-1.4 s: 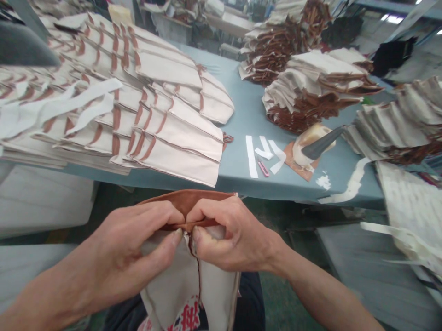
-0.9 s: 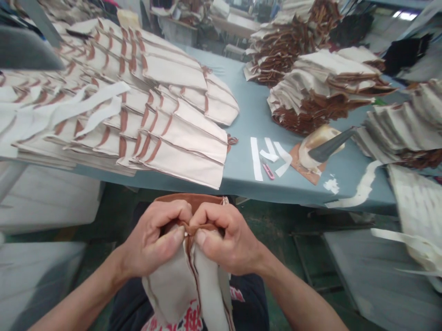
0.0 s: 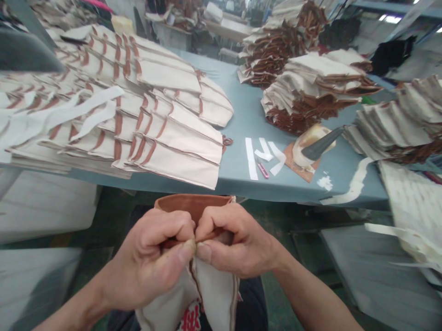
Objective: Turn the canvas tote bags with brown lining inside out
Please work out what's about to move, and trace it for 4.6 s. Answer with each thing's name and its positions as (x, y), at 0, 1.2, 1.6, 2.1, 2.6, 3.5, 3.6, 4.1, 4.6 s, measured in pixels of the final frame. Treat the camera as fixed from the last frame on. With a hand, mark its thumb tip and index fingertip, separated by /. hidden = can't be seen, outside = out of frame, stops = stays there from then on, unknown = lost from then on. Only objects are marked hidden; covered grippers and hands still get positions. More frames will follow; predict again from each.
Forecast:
canvas tote bag with brown lining: (193, 271) (181, 267) (172, 268) (203, 276) (200, 259) (195, 257) (195, 250) (185, 241) (186, 242)
left hand: (188, 233)/(170, 259) (181, 235)/(177, 251) (143, 234)/(133, 264) (176, 232)/(188, 243) (186, 226)/(189, 248) (184, 225)/(186, 247) (180, 223)/(184, 240) (180, 221)/(184, 237) (182, 223)/(188, 237)
right hand: (184, 264)/(210, 256) (187, 230)/(196, 247) (207, 223)/(217, 227) (187, 250)/(205, 247) (192, 234)/(203, 232) (196, 228)/(195, 224) (199, 222)/(194, 218) (191, 224)/(190, 233) (193, 225)/(193, 235)

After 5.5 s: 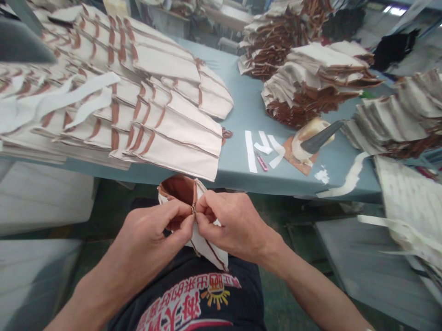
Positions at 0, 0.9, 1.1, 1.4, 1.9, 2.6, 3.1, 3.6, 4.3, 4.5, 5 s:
canvas tote bag with brown lining: (195, 222) (196, 231) (198, 229) (200, 227) (206, 232) (202, 234) (198, 236) (198, 235) (188, 244) (187, 245) (189, 248)
left hand: (189, 216)/(192, 228) (187, 232)/(196, 253) (186, 235)/(196, 255) (194, 231)/(202, 249) (195, 228)/(195, 250) (188, 232)/(199, 239) (184, 236)/(195, 243) (182, 232)/(182, 248) (178, 238)/(176, 258) (182, 240)/(175, 256) (187, 248)/(171, 264)
right hand: (200, 212)/(199, 219) (210, 230)/(201, 229) (205, 242)/(214, 239) (212, 228)/(211, 236) (212, 227)/(211, 235) (216, 230)/(211, 243) (210, 231)/(204, 245) (201, 230)/(199, 240) (185, 240)/(201, 246) (188, 237)/(203, 240) (186, 252)/(200, 254)

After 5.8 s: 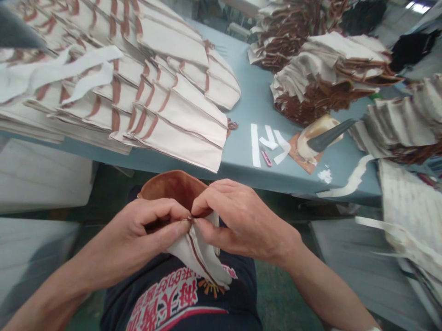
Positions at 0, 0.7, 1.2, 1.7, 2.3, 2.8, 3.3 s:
left hand: (187, 222)/(188, 238) (185, 221)/(180, 241) (182, 214)/(170, 239) (177, 216)/(176, 230) (167, 221)/(162, 237) (162, 215)/(171, 224) unknown
right hand: (200, 212)/(194, 221) (204, 207)/(198, 220) (193, 209)/(187, 213) (189, 219)/(189, 222) (187, 218)/(190, 224) (188, 220)/(190, 225) (186, 223)/(196, 228)

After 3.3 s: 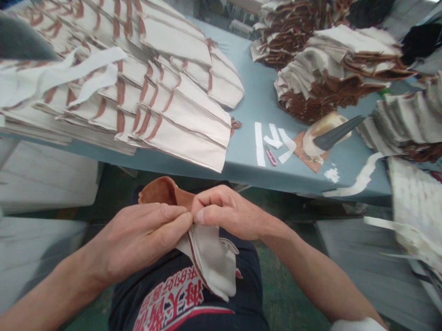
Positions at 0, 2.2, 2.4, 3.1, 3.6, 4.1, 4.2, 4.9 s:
canvas tote bag with brown lining: (198, 237) (198, 236) (196, 232) (196, 248) (193, 246) (202, 242) (201, 244) (206, 231)
right hand: (193, 224)/(203, 229) (209, 221)/(210, 231) (207, 225)/(210, 236) (202, 232)/(212, 246) (197, 286)/(210, 268) (196, 249)/(202, 244) (194, 247)/(202, 246) (202, 203)/(206, 213)

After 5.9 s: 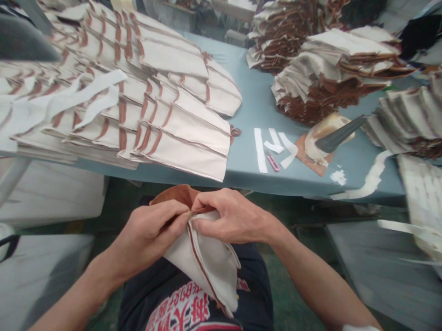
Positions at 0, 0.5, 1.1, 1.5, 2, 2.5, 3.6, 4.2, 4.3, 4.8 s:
canvas tote bag with brown lining: (199, 246) (192, 245) (201, 239) (201, 232) (180, 224) (177, 227) (176, 226) (174, 222) (169, 230) (148, 241)
left hand: (184, 214)/(184, 229) (181, 212)/(185, 235) (195, 215)/(186, 237) (197, 209)/(182, 226) (193, 210)/(186, 229) (190, 213)/(187, 236) (187, 210)/(185, 234) (180, 216)/(179, 239) (177, 216)/(178, 235) (185, 213)/(186, 226)
right hand: (198, 225)/(199, 223) (195, 223)/(198, 224) (196, 216)/(201, 218) (194, 205)/(195, 206) (197, 219)/(199, 220) (198, 219)/(198, 224) (203, 234)/(206, 234) (188, 229)/(202, 237) (188, 232)/(197, 242) (180, 241)/(202, 239)

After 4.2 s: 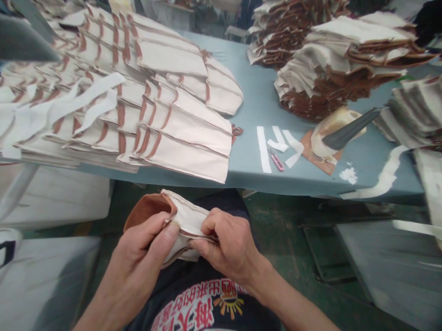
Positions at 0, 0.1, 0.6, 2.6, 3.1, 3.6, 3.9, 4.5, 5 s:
canvas tote bag with brown lining: (174, 228) (169, 236) (148, 247) (187, 209) (188, 211) (189, 212) (234, 223) (229, 225) (209, 224)
long white tape strip: (263, 149) (263, 149) (263, 149) (263, 149) (261, 143) (262, 150) (248, 198) (242, 218) (220, 214)
left hand: (179, 222)/(179, 246) (176, 222)/(178, 241) (185, 218)/(186, 231) unknown
right hand: (188, 236)/(203, 243) (188, 238)/(198, 248) (182, 246)/(204, 244) (218, 221)/(210, 216) (265, 166)/(263, 169) (263, 159)/(260, 177) (259, 211)/(253, 225) (253, 223)/(247, 231) (215, 220)/(221, 231)

